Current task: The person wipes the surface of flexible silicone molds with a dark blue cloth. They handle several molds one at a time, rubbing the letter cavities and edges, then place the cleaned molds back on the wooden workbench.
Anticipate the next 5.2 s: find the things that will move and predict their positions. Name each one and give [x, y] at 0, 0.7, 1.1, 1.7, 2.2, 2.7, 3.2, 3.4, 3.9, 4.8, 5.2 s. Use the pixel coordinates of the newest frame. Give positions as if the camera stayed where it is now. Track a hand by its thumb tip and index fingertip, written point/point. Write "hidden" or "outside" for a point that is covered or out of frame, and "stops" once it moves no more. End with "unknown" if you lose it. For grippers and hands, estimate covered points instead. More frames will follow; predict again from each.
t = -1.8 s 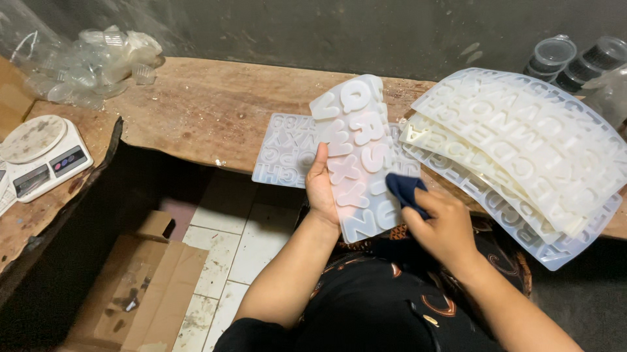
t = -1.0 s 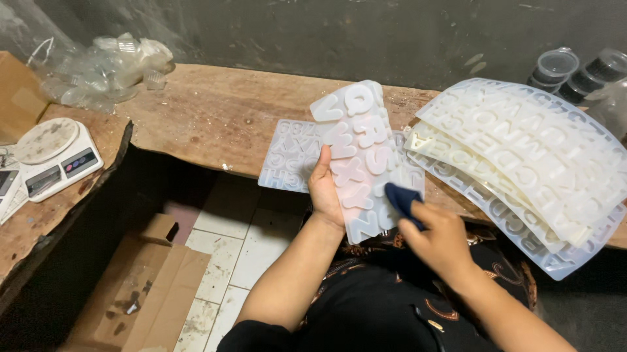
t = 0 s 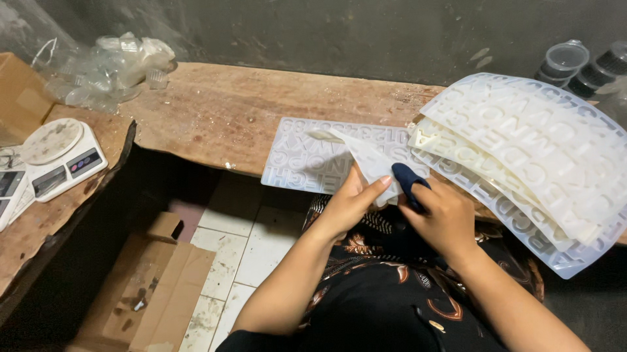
dark blue cloth: [409, 183] [395, 204] [391, 206] [392, 212] [413, 201] [429, 195] [410, 202] [434, 194] [424, 191] [432, 197] [432, 187]
left hand: [390, 179]/[375, 151] [365, 165]/[373, 150] [372, 170]/[381, 155] [365, 169]/[371, 149] [370, 167]/[381, 154] [360, 169]/[369, 155] [356, 169]/[364, 150] [357, 171]/[361, 148] [371, 182]/[379, 160] [362, 176]/[368, 150] [369, 182]/[377, 161]
right hand: [402, 206]/[411, 192] [393, 226]/[398, 214] [387, 225]/[392, 216] [391, 230]/[396, 225] [410, 217]/[415, 210] [423, 216]/[427, 216] [409, 223]/[410, 214] [429, 212]/[433, 205] [423, 214]/[427, 209] [429, 218]/[430, 208] [428, 210]/[432, 203]

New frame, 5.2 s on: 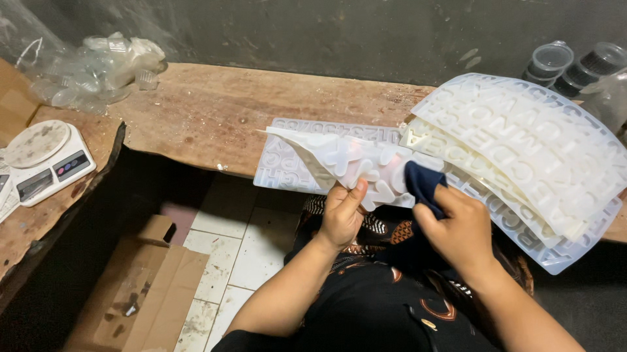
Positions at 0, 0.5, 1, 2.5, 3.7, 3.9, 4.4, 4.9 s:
white silicone bubble-letter mold: [359, 162] [352, 157] [418, 160] [390, 185] [374, 206] [376, 204] [372, 212] [372, 214]
dark blue cloth: [424, 187] [425, 194] [436, 206] [492, 174] [427, 184] [428, 184] [421, 199] [416, 188]
left hand: [362, 182]/[370, 161] [352, 173]/[364, 152] [403, 216]/[413, 190] [376, 169]/[392, 173] [354, 172]/[365, 172] [352, 176]/[358, 180] [349, 181]/[360, 188] [363, 187]/[373, 198]
right hand: [421, 209]/[424, 203] [423, 214]/[423, 206] [441, 145]/[437, 142] [447, 157]/[453, 156] [421, 201]/[413, 191] [421, 200]/[414, 185] [420, 216]/[425, 219] [415, 207]/[417, 195]

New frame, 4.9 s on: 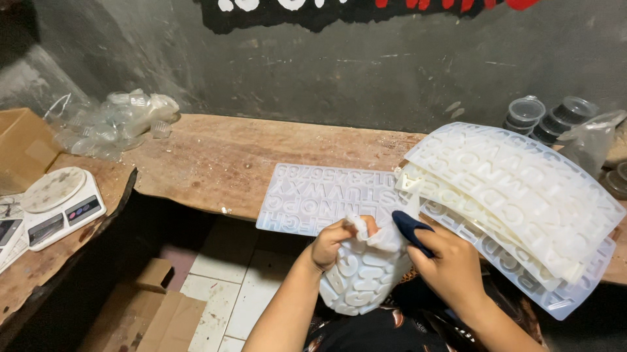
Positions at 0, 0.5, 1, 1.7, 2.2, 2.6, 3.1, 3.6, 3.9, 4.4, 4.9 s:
white silicone bubble-letter mold: [370, 256] [372, 256] [371, 252] [370, 251] [369, 244] [369, 245] [373, 249] stops
dark blue cloth: [411, 230] [410, 237] [411, 243] [421, 233] [419, 236] [404, 243] [410, 234] [410, 241] [421, 229] stops
left hand: [361, 230]/[370, 240] [360, 233]/[367, 240] [351, 231]/[360, 235] [344, 216]/[357, 231] [337, 205]/[351, 200] [337, 201]/[365, 195] [338, 206]/[373, 203] [336, 204]/[368, 197] [334, 207]/[365, 196] stops
right hand: [412, 248]/[413, 237] [413, 255]/[412, 245] [413, 260]/[412, 252] [420, 248]/[430, 256] [420, 253]/[435, 263] [408, 260]/[411, 262] [414, 254]/[415, 254] [414, 260]/[414, 254] [423, 244]/[435, 255] [423, 244]/[419, 233] [421, 246]/[425, 248]

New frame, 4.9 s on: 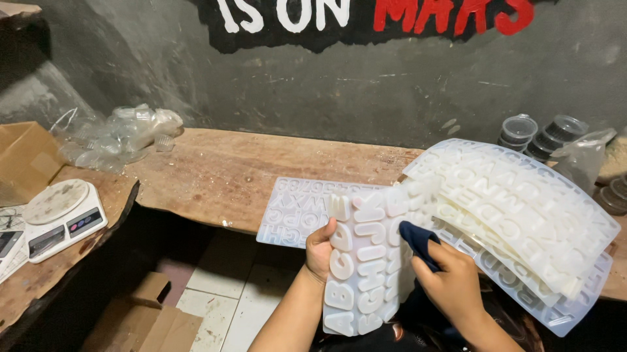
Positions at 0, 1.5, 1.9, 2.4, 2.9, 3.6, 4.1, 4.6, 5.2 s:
white silicone bubble-letter mold: [374, 257] [371, 259] [376, 257] [376, 256] [372, 256] [371, 252] [364, 253] [365, 252] [358, 252]
dark blue cloth: [419, 243] [426, 248] [423, 245] [417, 247] [415, 248] [432, 248] [415, 252] [413, 253] [413, 264]
left hand: [335, 222]/[368, 211] [336, 217]/[367, 207] [345, 220]/[379, 214] [340, 222]/[376, 215] [336, 219]/[369, 210] [326, 213]/[359, 203] [319, 212]/[352, 199] [318, 212]/[348, 199] [311, 210]/[335, 198]
right hand: [421, 259]/[425, 261] [425, 262]/[416, 241] [424, 260]/[420, 251] [418, 260]/[406, 236] [419, 261]/[408, 249] [430, 258]/[421, 242] [416, 268]/[406, 248] [414, 265]/[405, 250] [413, 277]/[421, 280]

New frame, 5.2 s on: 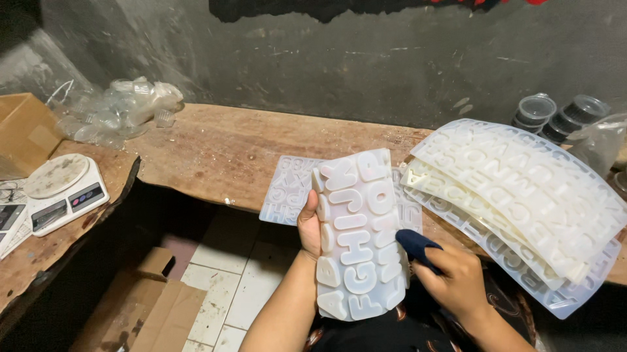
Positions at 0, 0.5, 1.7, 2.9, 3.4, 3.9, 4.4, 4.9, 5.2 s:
white silicone bubble-letter mold: [362, 235] [367, 237] [373, 240] [376, 237] [376, 232] [373, 236] [374, 235] [378, 231] [382, 218]
dark blue cloth: [417, 247] [415, 240] [410, 217] [390, 221] [417, 207] [411, 202] [409, 212] [434, 239] [431, 220]
left hand: [315, 192]/[340, 179] [323, 194]/[352, 180] [342, 203]/[378, 192] [349, 203]/[381, 192] [348, 198]/[380, 186] [359, 200]/[377, 193] [365, 198]/[371, 194] [371, 198]/[379, 191] [377, 216]/[380, 201]
right hand: [417, 261]/[426, 264] [416, 252]/[420, 253] [413, 234]/[416, 238] [385, 239]/[388, 231] [409, 225]/[410, 217] [410, 202]/[408, 198] [404, 212]/[403, 206] [395, 203]/[401, 192] [409, 178]/[421, 172]

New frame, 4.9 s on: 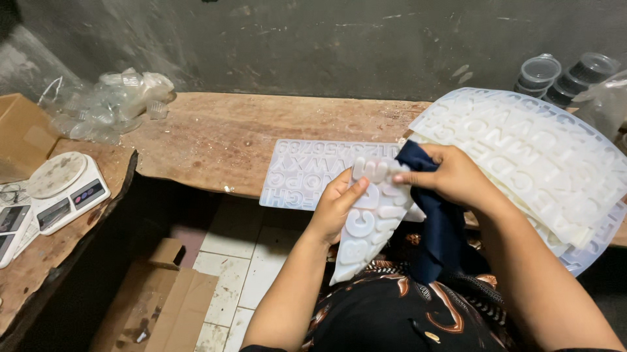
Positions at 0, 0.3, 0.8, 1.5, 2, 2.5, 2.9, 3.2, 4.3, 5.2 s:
white silicone bubble-letter mold: [376, 210] [380, 197] [381, 195] [384, 193] [377, 199] [378, 197] [378, 197] [374, 194] [367, 185] [361, 185]
dark blue cloth: [434, 215] [431, 196] [380, 193] [388, 197] [402, 199] [401, 203] [412, 201] [415, 199] [404, 206] [393, 214]
left hand: [367, 178]/[376, 170] [375, 196]/[378, 179] [375, 198]/[379, 179] [375, 195]/[379, 179] [374, 196]/[379, 180] [372, 188]/[374, 176] [370, 190]/[372, 176] [365, 186]/[366, 173] [352, 178]/[352, 162] [351, 176]/[349, 157]
right hand: [393, 181]/[399, 169] [407, 154]/[419, 147] [383, 212]/[379, 198] [390, 214]/[387, 203] [403, 216]/[404, 207] [401, 223]/[403, 212] [409, 218]/[410, 207] [414, 217]/[416, 207] [402, 224]/[407, 216] [392, 232]/[396, 221]

